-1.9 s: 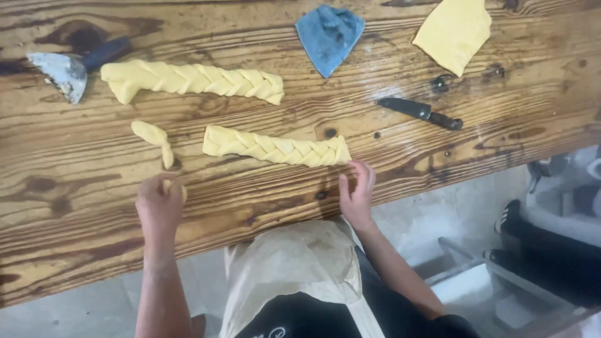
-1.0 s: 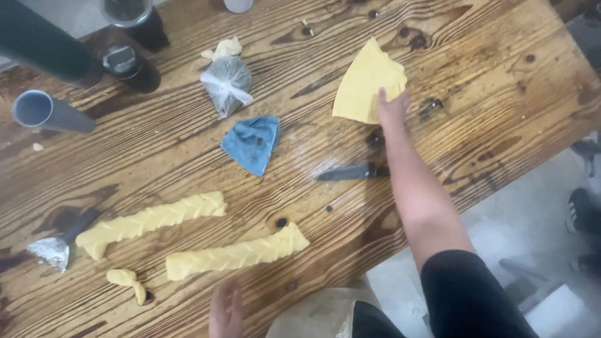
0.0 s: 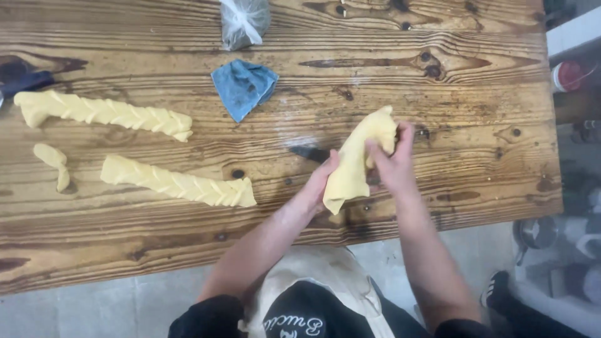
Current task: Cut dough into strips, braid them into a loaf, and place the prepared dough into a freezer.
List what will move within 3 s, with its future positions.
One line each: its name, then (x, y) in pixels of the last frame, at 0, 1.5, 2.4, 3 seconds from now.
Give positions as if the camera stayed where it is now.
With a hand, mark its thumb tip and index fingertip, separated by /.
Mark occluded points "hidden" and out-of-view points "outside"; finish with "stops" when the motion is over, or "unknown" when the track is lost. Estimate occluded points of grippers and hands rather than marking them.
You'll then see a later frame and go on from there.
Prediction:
flat sheet of dough: (357, 158) outside outside outside
left hand: (339, 148)/(360, 147) outside outside outside
right hand: (371, 144)/(391, 126) outside outside outside

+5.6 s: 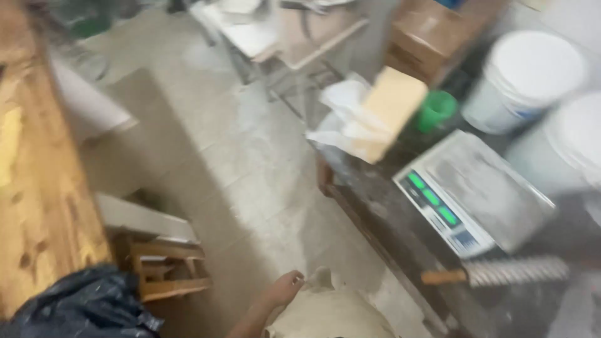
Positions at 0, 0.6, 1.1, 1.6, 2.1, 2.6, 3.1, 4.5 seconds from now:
braided dough loaf, shorter: (3, 146) (3, 146) (3, 146) (3, 146) (12, 142) (14, 143) (8, 138) (4, 131)
left hand: (303, 279)/(303, 280) (245, 235)/(249, 236) (115, 215)/(122, 212) outside outside (4, 145)/(13, 159) outside outside

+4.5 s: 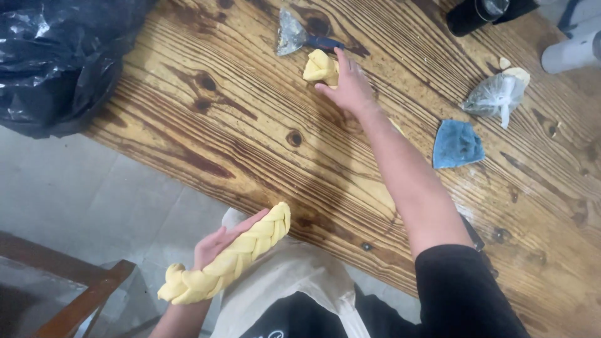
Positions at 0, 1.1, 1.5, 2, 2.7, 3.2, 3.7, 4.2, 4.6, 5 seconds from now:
braided dough loaf, shorter: (230, 260) (253, 226) (184, 313) (23, 329) outside outside outside outside hidden hidden
braided dough loaf with thick end: (324, 69) (369, 325) (99, 315) outside outside outside hidden hidden hidden hidden
left hand: (226, 228)/(267, 213) (244, 195)/(283, 182) (163, 303)/(201, 270) outside outside outside outside unknown
right hand: (314, 87)/(337, 48) outside/(406, 272) (41, 278)/(46, 242) outside outside outside unknown

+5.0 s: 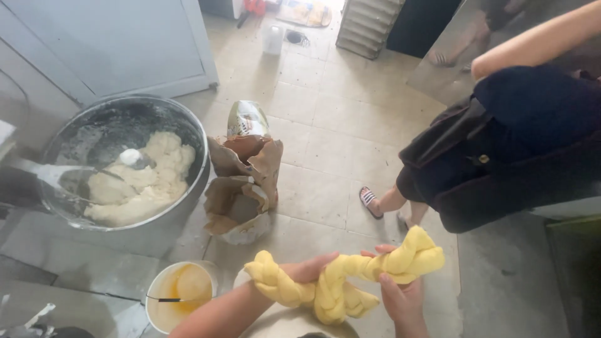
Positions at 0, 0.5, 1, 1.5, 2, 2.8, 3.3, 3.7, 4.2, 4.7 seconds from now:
braided dough loaf, shorter: (305, 293) (365, 212) (398, 226) outside outside outside outside outside stops
braided dough loaf with thick end: (371, 268) (442, 177) (461, 293) outside outside outside outside outside outside outside
left hand: (338, 253)/(368, 274) (415, 181)/(420, 209) (441, 283)/(406, 294) outside outside outside outside outside outside outside
right hand: (382, 272)/(383, 250) (451, 201)/(460, 191) (420, 302)/(433, 329) outside outside outside outside outside outside outside

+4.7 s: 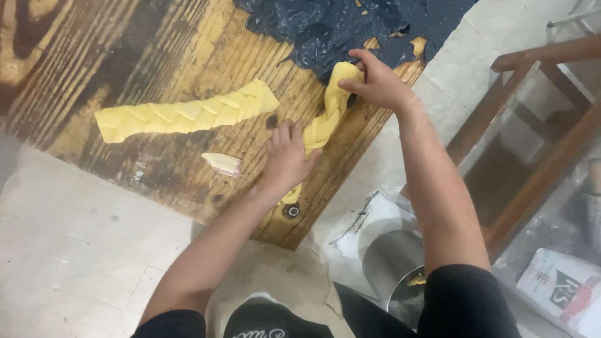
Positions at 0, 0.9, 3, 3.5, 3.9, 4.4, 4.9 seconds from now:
left hand: (322, 150)/(303, 122) (314, 159)/(303, 128) outside outside outside outside outside
right hand: (341, 83)/(347, 56) (367, 97)/(374, 78) unknown

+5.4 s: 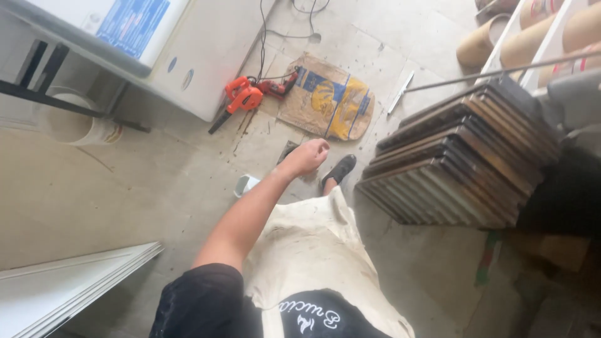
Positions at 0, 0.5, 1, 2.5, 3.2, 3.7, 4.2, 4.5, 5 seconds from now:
left hand: (325, 152)/(328, 147) (285, 179)/(285, 188) outside unknown
right hand: (385, 275)/(386, 273) (497, 68)/(491, 67) outside outside outside outside outside outside outside

